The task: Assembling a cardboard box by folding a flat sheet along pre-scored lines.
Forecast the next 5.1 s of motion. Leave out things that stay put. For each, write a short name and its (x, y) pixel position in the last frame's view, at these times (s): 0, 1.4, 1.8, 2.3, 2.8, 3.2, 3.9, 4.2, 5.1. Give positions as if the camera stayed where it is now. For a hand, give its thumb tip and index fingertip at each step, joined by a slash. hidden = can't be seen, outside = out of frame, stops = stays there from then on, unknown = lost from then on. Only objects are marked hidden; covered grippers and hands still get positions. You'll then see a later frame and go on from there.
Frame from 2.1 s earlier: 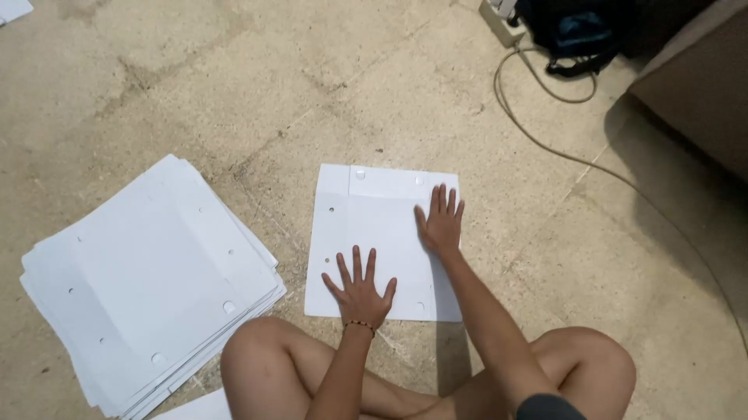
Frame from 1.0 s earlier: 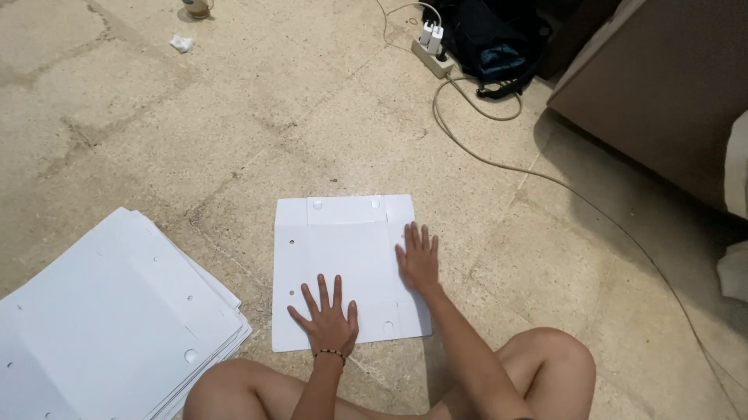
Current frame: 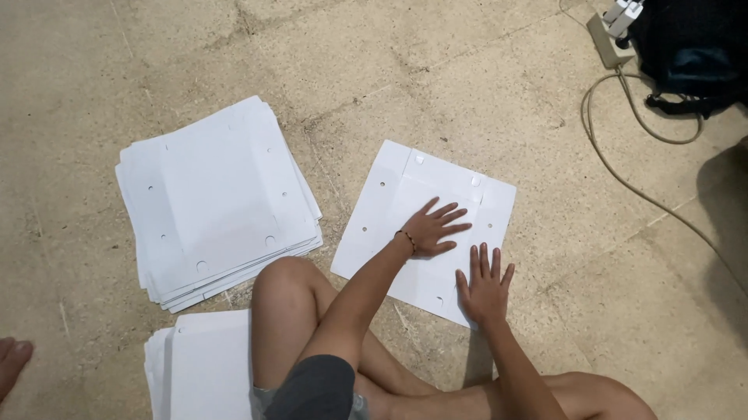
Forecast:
white and grey cardboard box sheet: (425, 231) (463, 263) (448, 267) (507, 290) (467, 268) (457, 263) (450, 237) (438, 239) (437, 236)
left hand: (456, 244)/(467, 225) (403, 268)/(401, 240) (433, 305)/(418, 264) (462, 302)/(454, 265) (349, 230)/(349, 230) (440, 309)/(416, 273) (448, 308)/(415, 272) (461, 302)/(450, 265) (451, 289)/(450, 261)
right hand: (459, 270)/(473, 248) (474, 304)/(502, 295) (505, 294)/(547, 291) (585, 326)/(602, 323) (374, 314)/(392, 274) (477, 289)/(496, 271) (466, 280)/(496, 271) (467, 278)/(487, 261) (467, 271)/(487, 255)

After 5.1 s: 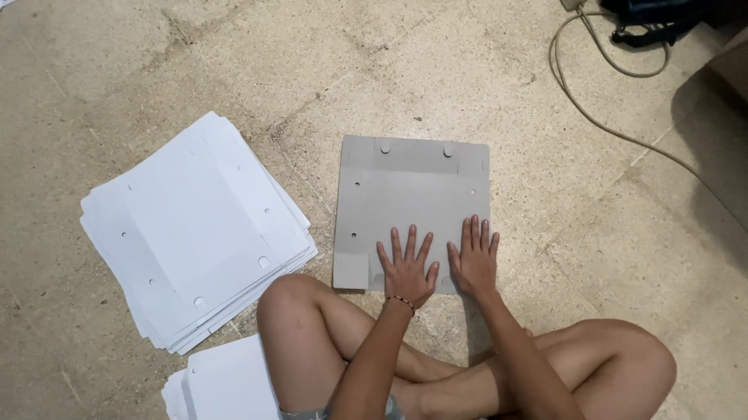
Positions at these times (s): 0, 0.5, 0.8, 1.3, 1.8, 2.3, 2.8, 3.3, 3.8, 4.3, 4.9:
white and grey cardboard box sheet: (414, 212) (412, 212) (414, 212) (413, 209) (419, 199) (420, 194) (422, 198) (424, 195) (425, 200) (424, 195) (422, 203)
left hand: (436, 262)/(431, 235) (437, 261)/(430, 233) (440, 262)/(432, 233) (439, 259)/(429, 230) (411, 233)/(399, 209) (387, 157)/(373, 136) (385, 229)/(371, 205) (385, 160)/(368, 135) (391, 228)/(372, 200) (388, 161)/(368, 137) (397, 230)/(379, 208)
right hand: (449, 241)/(466, 221) (450, 180)/(471, 162) (443, 240)/(460, 217) (445, 222)/(462, 200) (458, 237)/(470, 214) (452, 234)/(464, 211) (454, 240)/(465, 216) (454, 241)/(468, 214) (457, 246)/(470, 217) (453, 239)/(468, 212) (456, 243)/(468, 219)

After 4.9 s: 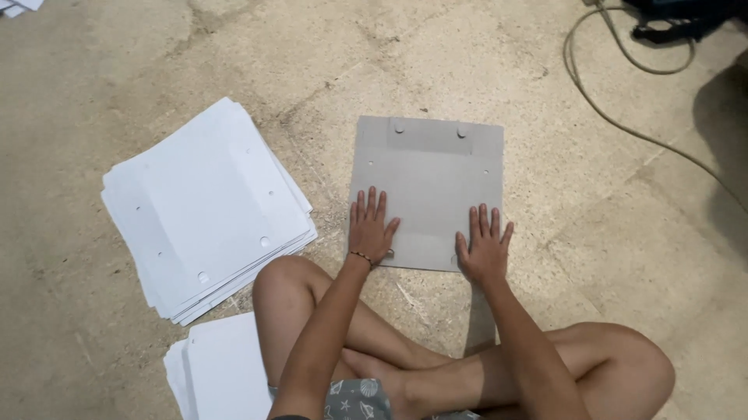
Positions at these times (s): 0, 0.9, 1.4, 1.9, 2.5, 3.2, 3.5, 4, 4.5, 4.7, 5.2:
white and grey cardboard box sheet: (427, 191) (421, 187) (414, 197) (428, 192) (434, 193) (434, 189) (436, 189) (438, 196) (443, 193) (441, 188) (441, 188)
left hand: (399, 217)/(383, 194) (387, 205)/(372, 182) (381, 202)/(360, 181) (406, 273)/(374, 246) (395, 227)/(364, 203) (395, 225)/(364, 201) (396, 223)/(365, 200) (394, 225)/(366, 202) (448, 229)/(437, 199) (445, 195)/(430, 167) (457, 192)/(448, 162)
right hand: (458, 233)/(472, 209) (455, 230)/(468, 205) (451, 236)/(465, 212) (450, 245)/(472, 227) (424, 226)/(449, 203) (409, 169)/(423, 146) (407, 153)/(421, 133) (460, 225)/(473, 201) (456, 232)/(472, 211) stops

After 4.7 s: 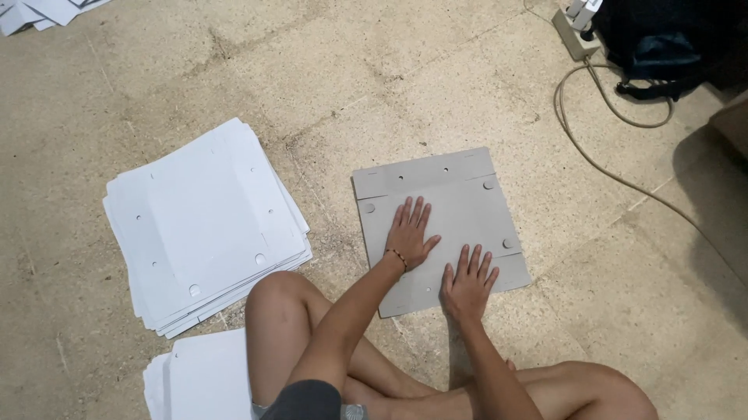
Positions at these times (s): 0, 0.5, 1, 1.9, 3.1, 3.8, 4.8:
white and grey cardboard box sheet: (438, 228) (438, 228) (438, 231) (416, 253) (421, 245) (423, 228) (423, 225)
left hand: (441, 235)/(429, 207) (454, 234)/(446, 205) (447, 220)/(444, 195) (421, 281)/(407, 252) (431, 306)/(406, 278) (434, 292)/(407, 263) (433, 289)/(408, 260)
right hand: (448, 266)/(464, 248) (447, 266)/(465, 248) (448, 269)/(462, 249) (430, 301)/(441, 272) (435, 304)/(439, 282) (440, 184)/(462, 174) (436, 263)/(459, 248)

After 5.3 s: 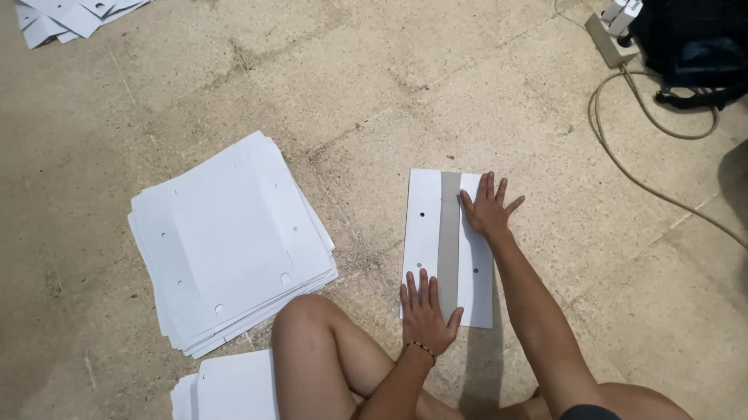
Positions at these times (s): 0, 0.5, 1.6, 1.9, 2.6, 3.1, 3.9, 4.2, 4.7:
right hand: (463, 193)/(487, 176) (461, 305)/(488, 280) (460, 269)/(488, 246) (457, 336)/(489, 315) (468, 203)/(495, 189) (461, 331)/(492, 309) (461, 256)/(487, 243) (459, 316)/(484, 300) (462, 194)/(484, 187)

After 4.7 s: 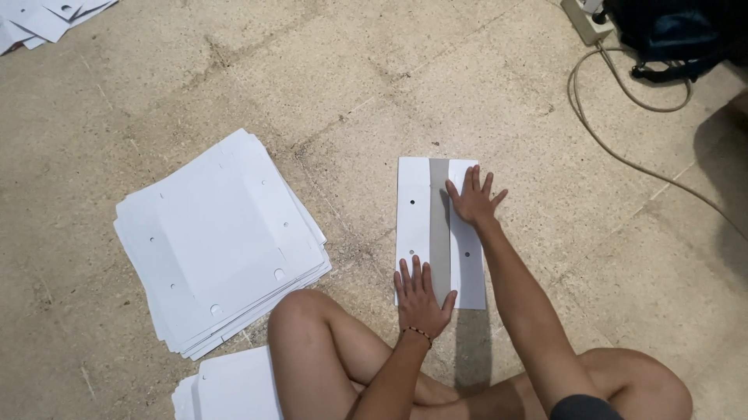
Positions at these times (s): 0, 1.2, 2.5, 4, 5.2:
left hand: (457, 292)/(426, 265) (441, 180)/(426, 162) (436, 247)/(414, 224) (443, 202)/(420, 182) (447, 195)/(422, 176)
right hand: (448, 179)/(470, 171) (426, 286)/(426, 264) (434, 286)/(427, 262) stops

